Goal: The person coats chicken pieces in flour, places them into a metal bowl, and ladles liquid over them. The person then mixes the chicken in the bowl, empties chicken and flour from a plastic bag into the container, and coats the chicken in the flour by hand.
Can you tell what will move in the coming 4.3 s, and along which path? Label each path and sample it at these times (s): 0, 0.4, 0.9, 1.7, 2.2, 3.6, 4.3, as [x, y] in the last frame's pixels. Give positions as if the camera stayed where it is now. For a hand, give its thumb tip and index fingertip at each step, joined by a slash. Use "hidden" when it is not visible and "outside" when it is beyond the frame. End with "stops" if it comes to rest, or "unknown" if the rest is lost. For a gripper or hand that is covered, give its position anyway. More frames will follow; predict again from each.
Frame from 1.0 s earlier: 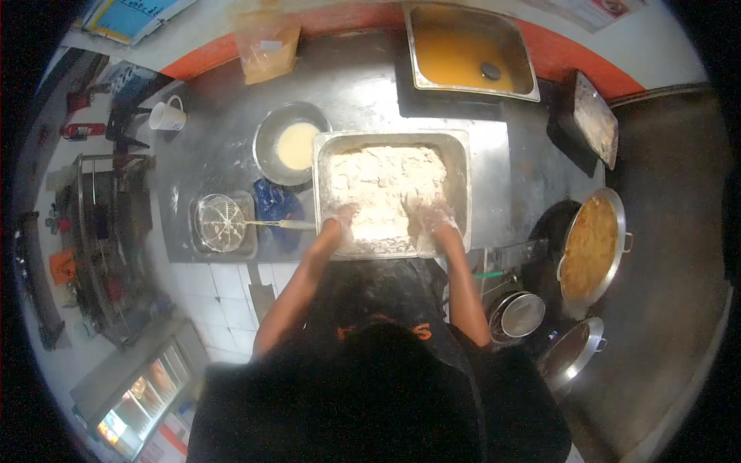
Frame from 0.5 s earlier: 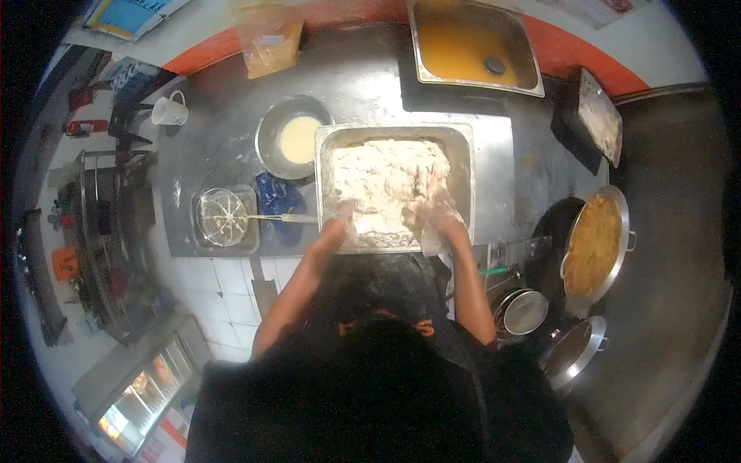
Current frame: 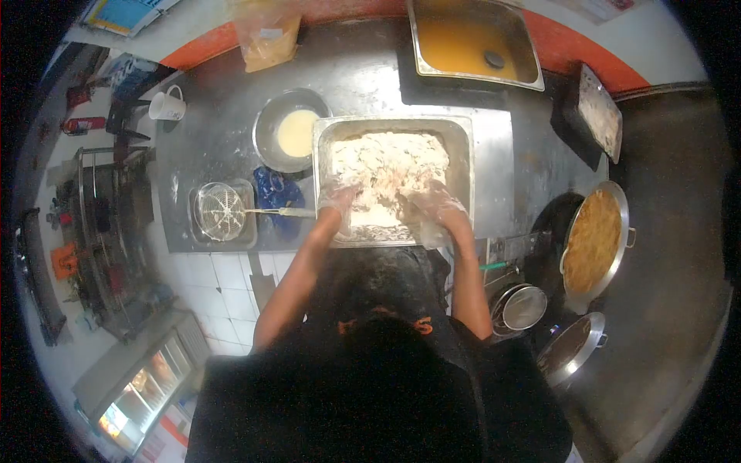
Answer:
left hand: [357, 184]/[363, 181] [366, 153]/[362, 156] [360, 160]/[366, 160] [366, 162]/[363, 159] [369, 153]/[376, 157] [358, 163]/[367, 166] [377, 197]/[376, 194]
right hand: [410, 200]/[417, 194] [406, 157]/[420, 164] [425, 171]/[420, 163] [414, 168]/[416, 160] [425, 163]/[427, 164] [428, 181]/[425, 174] [404, 206]/[415, 196]

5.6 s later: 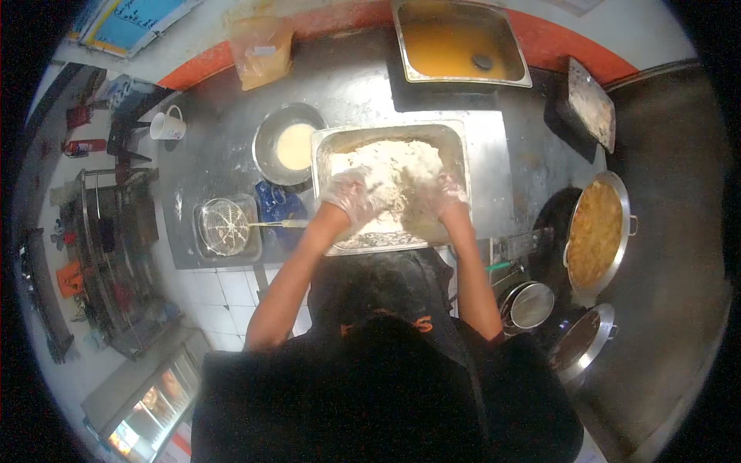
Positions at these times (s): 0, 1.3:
left hand: [377, 195]/[371, 176] [366, 156]/[373, 157]
right hand: [422, 186]/[432, 176] [420, 159]/[418, 158]

